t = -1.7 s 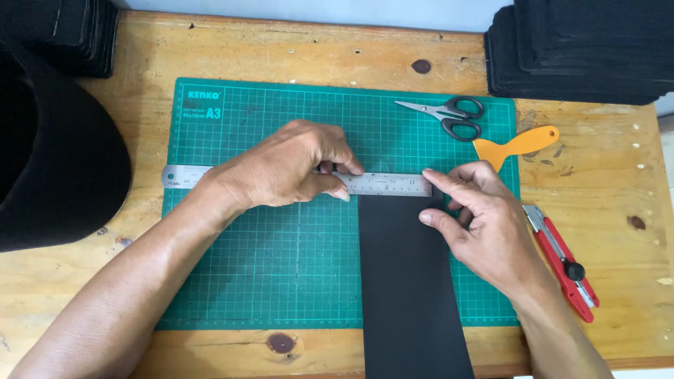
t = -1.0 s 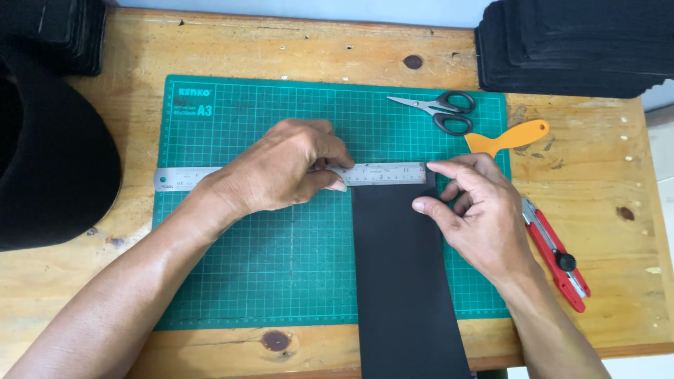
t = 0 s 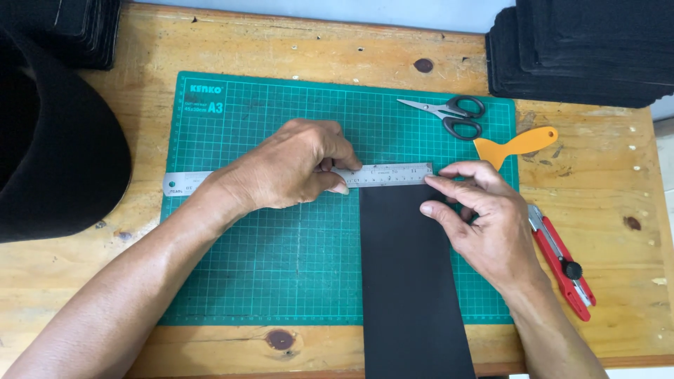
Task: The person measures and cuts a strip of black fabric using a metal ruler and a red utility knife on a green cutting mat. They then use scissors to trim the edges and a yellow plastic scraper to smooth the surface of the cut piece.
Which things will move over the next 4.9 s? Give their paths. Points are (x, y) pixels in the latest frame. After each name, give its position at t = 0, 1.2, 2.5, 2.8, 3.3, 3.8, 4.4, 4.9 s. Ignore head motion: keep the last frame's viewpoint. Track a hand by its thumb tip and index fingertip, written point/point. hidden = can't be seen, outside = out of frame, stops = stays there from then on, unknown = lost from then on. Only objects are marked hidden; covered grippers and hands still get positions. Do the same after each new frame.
right hand: (425, 204)/(427, 178) (425, 204)/(426, 180) (425, 204)/(426, 183) (424, 203)/(426, 182) (424, 206)/(435, 165) (426, 204)/(420, 183) stops

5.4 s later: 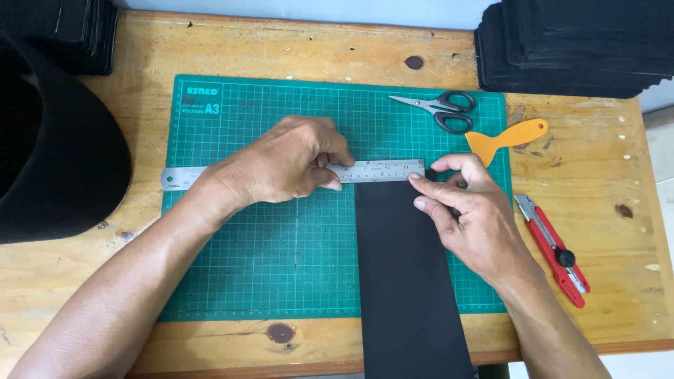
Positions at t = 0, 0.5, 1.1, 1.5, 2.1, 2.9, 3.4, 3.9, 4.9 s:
metal ruler: (345, 174) (291, 174) (294, 175) (294, 175) (293, 175) (296, 173) (305, 171) (309, 170) (314, 169)
red utility knife: (552, 249) (552, 249) (552, 249) (553, 237) (622, 190) (491, 89) (491, 97) (500, 96) (465, 97)
left hand: (334, 186)/(350, 169) (385, 189)/(409, 182) (387, 188)/(410, 179) (387, 186)/(410, 179) (385, 187)/(411, 179) (413, 214)/(404, 191) (413, 193)/(405, 188) (410, 192)/(427, 173) (409, 192)/(428, 173)
right hand: (421, 198)/(411, 178) (423, 197)/(412, 176) (584, 232)/(567, 238) (551, 238)/(555, 214) (604, 210)/(619, 180) (486, 102)/(467, 77) (476, 117)/(467, 71) (467, 121)/(472, 94) (434, 144)/(436, 86)

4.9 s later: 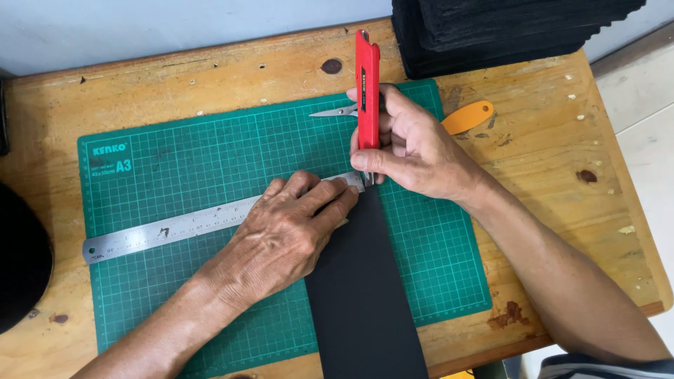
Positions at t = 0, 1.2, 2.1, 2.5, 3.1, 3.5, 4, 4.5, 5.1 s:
right hand: (351, 160)/(343, 95) (350, 172)/(350, 117) (348, 176)/(345, 119) (346, 177)/(344, 121) (344, 175)/(337, 112) (348, 161)/(348, 106) (350, 174)/(343, 113) stops

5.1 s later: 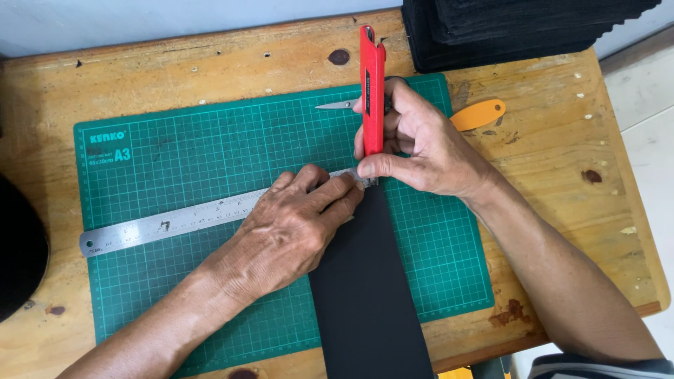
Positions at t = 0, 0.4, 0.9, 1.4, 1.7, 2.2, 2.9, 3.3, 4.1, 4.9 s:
metal ruler: (224, 211) (224, 209) (225, 210) (225, 212) (225, 212) (225, 212) (227, 211) (223, 213) (194, 222) (56, 174)
black fabric strip: (363, 282) (363, 282) (363, 282) (363, 282) (363, 282) (363, 282) (363, 282) (363, 282) (363, 282) (296, 211)
red utility knife: (373, 103) (369, 97) (374, 92) (375, 102) (374, 103) (371, 95) (414, 132) stops
left hand: (341, 210)/(362, 186) (342, 212)/(361, 188) (341, 214)/(360, 188) (344, 212)/(363, 187) (343, 212)/(361, 186) (342, 213)/(361, 189) (349, 213)/(363, 188) (348, 213)/(360, 188) (298, 205)/(291, 189) outside
right hand: (356, 174)/(355, 110) (353, 166)/(356, 108) (354, 159)/(359, 106) (358, 172)/(358, 111) (356, 174)/(357, 114) (353, 164)/(359, 111) (416, 176)/(427, 124) (383, 185)/(383, 187) (388, 236)/(391, 172) (323, 154)/(320, 127)

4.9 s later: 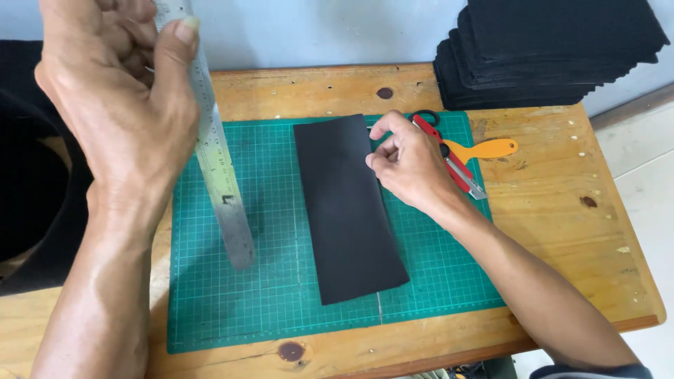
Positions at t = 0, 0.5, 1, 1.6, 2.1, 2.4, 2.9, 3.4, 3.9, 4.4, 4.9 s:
metal ruler: (211, 142) (343, 209) (351, 223) (357, 225) (360, 219) (367, 214) (372, 218) (372, 222) (370, 219) (372, 221) (399, 220)
left hand: (212, 33)/(196, 31) (337, 183)/(335, 143) (352, 201)/(346, 152) (360, 199)/(352, 156) (367, 259)/(356, 154) (377, 253)/(360, 150) (384, 254)/(360, 153) (385, 260)/(361, 159) (381, 258)/(359, 160) (382, 256)/(361, 163) (413, 259)/(391, 165)
right hand: (374, 161)/(373, 140) (373, 161)/(371, 149) (372, 177)/(367, 156) (380, 218)/(367, 217) (390, 281)/(392, 280) (404, 275)/(401, 279) (403, 279)/(402, 278) (392, 262)/(391, 255) (415, 124)/(412, 120) (379, 127)/(366, 116) (409, 125)/(397, 118)

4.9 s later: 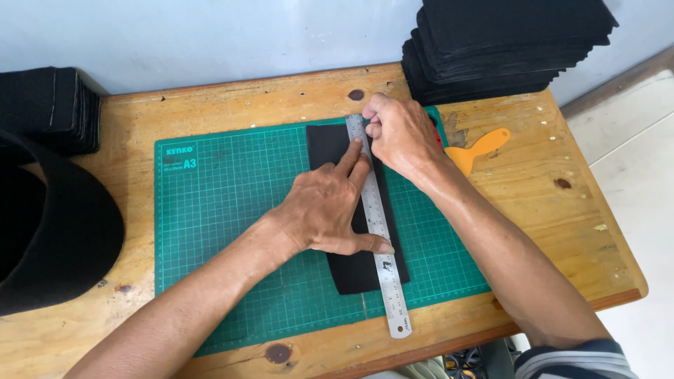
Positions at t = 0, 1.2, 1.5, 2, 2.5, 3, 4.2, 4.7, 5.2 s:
left hand: (390, 252)/(364, 163) (386, 238)/(356, 179) (384, 244)/(357, 174) (383, 259)/(361, 171) (387, 261)/(366, 159) (381, 256)/(367, 177) (380, 253)/(364, 182) (382, 248)/(362, 182) (385, 250)/(367, 179)
right hand: (380, 124)/(368, 119) (363, 128)/(363, 128) (387, 202)/(388, 203) (406, 267)/(403, 267) (405, 266)/(404, 268) (404, 267)/(404, 270) (378, 125)/(365, 115) (376, 124)/(365, 116) (401, 235)/(393, 220)

